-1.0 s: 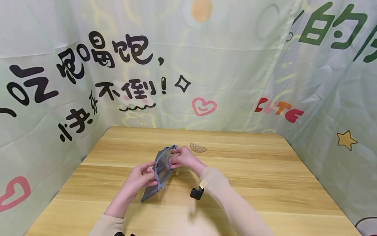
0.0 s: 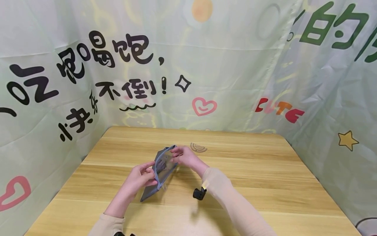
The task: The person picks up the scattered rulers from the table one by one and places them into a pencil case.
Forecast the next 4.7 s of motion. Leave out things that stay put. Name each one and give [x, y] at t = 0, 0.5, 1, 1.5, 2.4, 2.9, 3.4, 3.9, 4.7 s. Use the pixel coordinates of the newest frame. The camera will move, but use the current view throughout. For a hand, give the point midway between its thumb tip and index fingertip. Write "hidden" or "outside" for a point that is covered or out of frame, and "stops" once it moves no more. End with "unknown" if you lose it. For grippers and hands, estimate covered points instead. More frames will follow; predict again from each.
right hand: [174, 157] [177, 154] [181, 148] [187, 142] [190, 138] [193, 141] [196, 144] [197, 147] [200, 148]

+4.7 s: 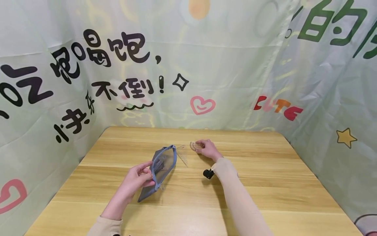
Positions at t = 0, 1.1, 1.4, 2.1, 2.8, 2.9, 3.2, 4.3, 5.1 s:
clear semicircular protractor: [196, 146] [199, 148] [200, 148] [201, 149] [203, 149] [204, 150] [202, 149] [196, 147] [186, 150]
right hand: [199, 147] [201, 149] [203, 150] [205, 152] [207, 150] [208, 150] [206, 151] [201, 148] [191, 151]

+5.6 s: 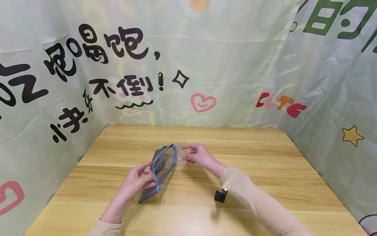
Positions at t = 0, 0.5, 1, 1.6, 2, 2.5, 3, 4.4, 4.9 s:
clear semicircular protractor: [180, 154] [175, 156] [170, 158] [167, 159] [167, 161] [166, 162] hidden hidden hidden
right hand: [185, 153] [181, 154] [176, 156] [173, 156] [173, 157] [172, 156] [176, 155] [182, 149] [186, 145]

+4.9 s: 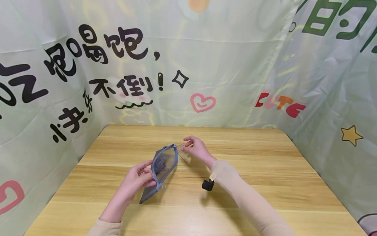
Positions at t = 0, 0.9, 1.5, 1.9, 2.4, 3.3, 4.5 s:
clear triangular set square: [183, 151] [183, 151] [183, 150] [184, 151] [185, 152] [189, 154] [191, 155]
right hand: [186, 145] [184, 145] [184, 148] [186, 150] [189, 152] [193, 155] [195, 157]

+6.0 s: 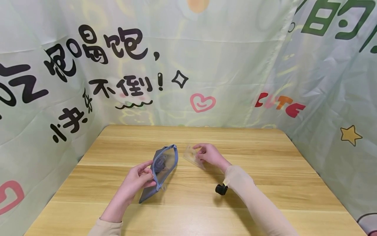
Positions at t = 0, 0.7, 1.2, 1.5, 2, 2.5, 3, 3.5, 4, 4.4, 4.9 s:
clear triangular set square: [193, 156] [192, 155] [189, 157] [186, 158] [181, 160] [176, 161] [171, 161] [168, 162] [165, 162] stops
right hand: [198, 153] [196, 151] [193, 152] [190, 154] [186, 155] [181, 155] [177, 157] [174, 156] stops

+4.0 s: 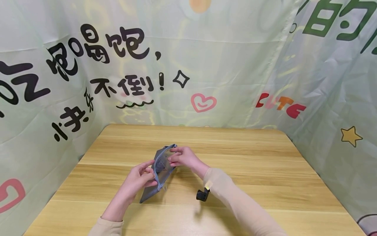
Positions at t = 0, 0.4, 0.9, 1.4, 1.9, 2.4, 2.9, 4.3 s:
blue mesh pencil case: [160, 172] [159, 172] [160, 172] [160, 173] [160, 173] [160, 169] [162, 163] [171, 168]
left hand: [157, 169] [157, 169] [158, 169] [158, 169] [158, 169] [159, 166] [164, 161] [183, 174]
right hand: [172, 155] [171, 156] [173, 156] [175, 157] [180, 158] [193, 157] [203, 161] [210, 169]

